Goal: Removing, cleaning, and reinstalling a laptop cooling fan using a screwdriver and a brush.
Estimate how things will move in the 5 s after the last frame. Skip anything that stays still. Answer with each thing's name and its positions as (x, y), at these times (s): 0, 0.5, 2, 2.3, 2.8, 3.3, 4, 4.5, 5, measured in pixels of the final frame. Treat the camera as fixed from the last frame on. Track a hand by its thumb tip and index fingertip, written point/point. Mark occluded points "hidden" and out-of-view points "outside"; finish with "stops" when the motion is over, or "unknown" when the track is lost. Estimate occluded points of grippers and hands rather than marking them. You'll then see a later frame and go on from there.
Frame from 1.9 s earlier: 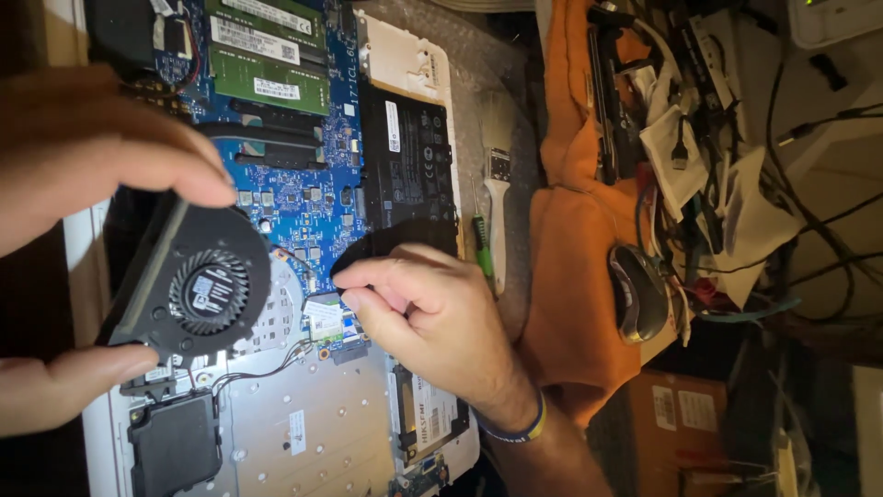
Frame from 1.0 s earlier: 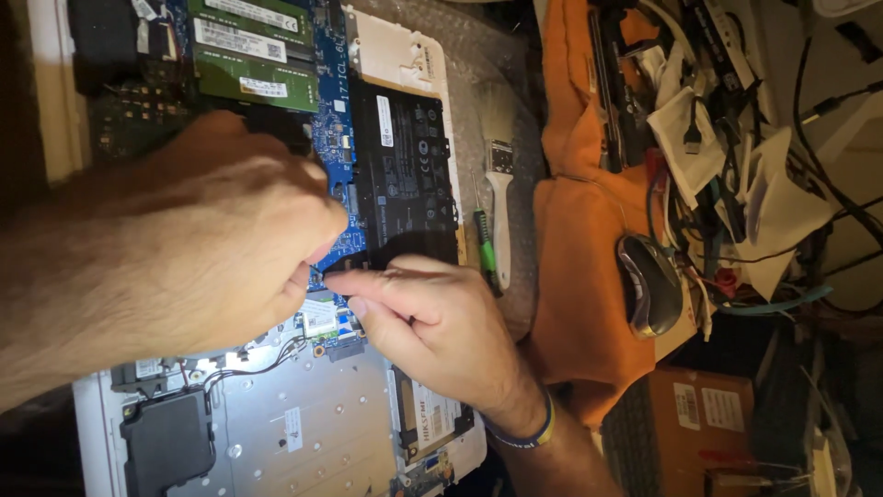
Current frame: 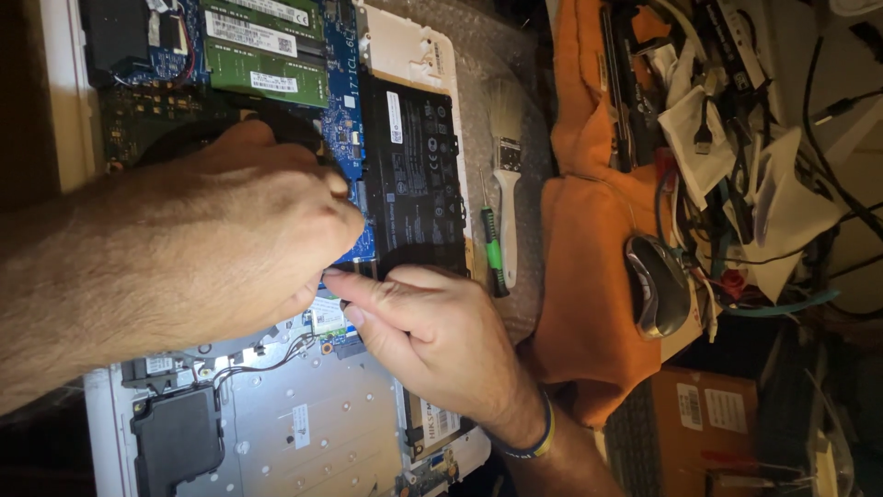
left hand: (295, 258)/(290, 258) (295, 258)/(295, 265) (284, 250)/(296, 273) (292, 256)/(302, 262) (284, 247)/(295, 265) (285, 257)/(306, 276) (291, 273)/(271, 287) (303, 270)/(274, 296) (233, 352)/(245, 226)

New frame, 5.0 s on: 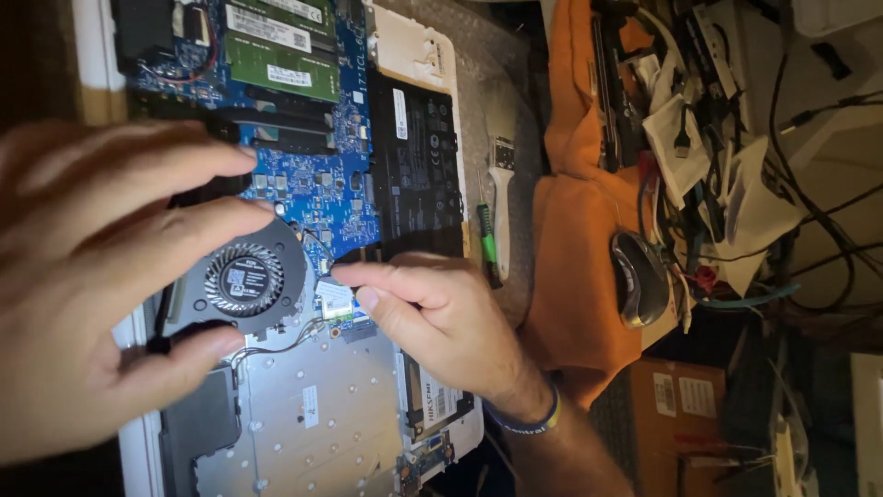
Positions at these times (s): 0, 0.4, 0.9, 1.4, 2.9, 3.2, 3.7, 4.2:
black laptop cooling fan: (232, 280) (234, 280) (236, 274) hidden (264, 291) stops
left hand: (247, 338)/(262, 216) (228, 326)/(256, 212) (209, 326)/(252, 211) unknown
right hand: (364, 297)/(338, 275) (362, 298)/(338, 276) (400, 275)/(374, 258) (434, 309)/(419, 280) (298, 346)/(287, 226) (312, 349)/(296, 224) (305, 337)/(286, 229) (295, 345)/(288, 238)

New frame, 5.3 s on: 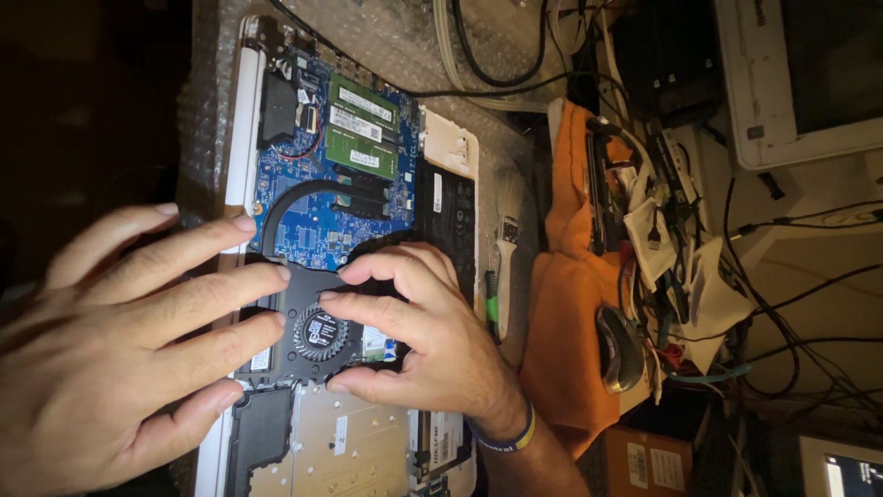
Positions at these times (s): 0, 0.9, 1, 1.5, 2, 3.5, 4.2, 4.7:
left hand: (240, 387)/(281, 330) (285, 362)/(291, 306) (289, 370)/(291, 302) (285, 379)/(290, 298) (284, 365)/(268, 312) (282, 385)/(272, 299) (280, 391)/(277, 296) (282, 397)/(252, 317)
right hand: (326, 380)/(329, 297) (367, 395)/(370, 350) (361, 402)/(367, 361) (338, 438)/(334, 409) (356, 423)/(351, 397) (331, 442)/(321, 390) (332, 427)/(324, 394) (335, 420)/(323, 396)

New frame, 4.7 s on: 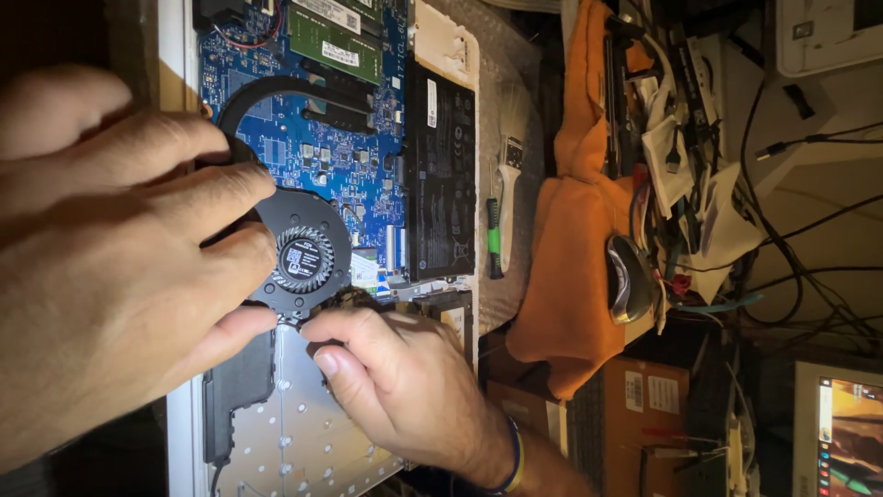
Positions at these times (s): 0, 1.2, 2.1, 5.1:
left hand: (268, 332)/(223, 243) (274, 322)/(245, 222) (284, 300)/(235, 242) (248, 286)/(257, 258)
right hand: (328, 355)/(313, 330) (339, 369)/(322, 318) (336, 349)/(316, 332) (336, 369)/(315, 316)

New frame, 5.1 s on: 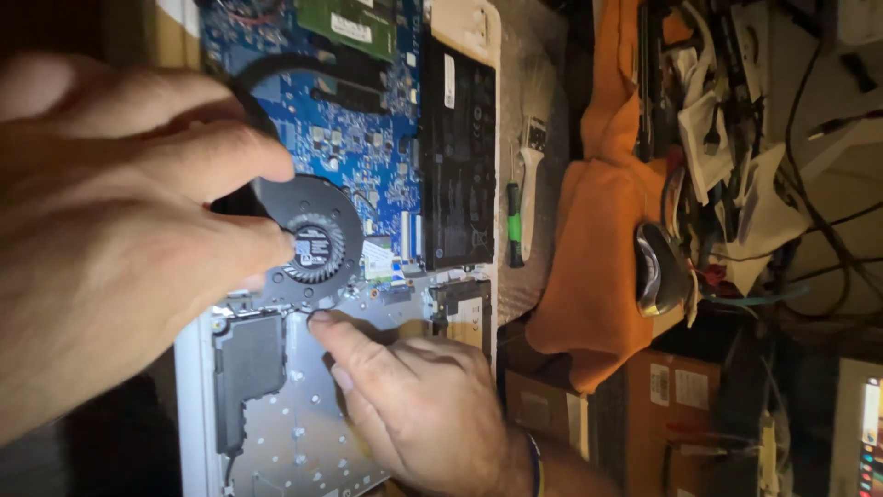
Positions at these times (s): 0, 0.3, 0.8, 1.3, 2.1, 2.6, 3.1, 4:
black laptop cooling fan: (301, 243) (299, 249) (300, 250) (308, 247) (310, 249) (296, 248) (282, 247) (287, 253)
left hand: (258, 283)/(266, 255) (266, 293)/(259, 264) (284, 273)/(259, 269) (285, 265)/(263, 263) (292, 301)/(280, 256) unknown
right hand: (347, 367)/(325, 315) (344, 366)/(318, 321) (335, 346)/(308, 320) (338, 343)/(313, 320) (475, 364)/(478, 342) (486, 341)/(486, 324) (495, 332)/(496, 315) (489, 316)/(492, 302)

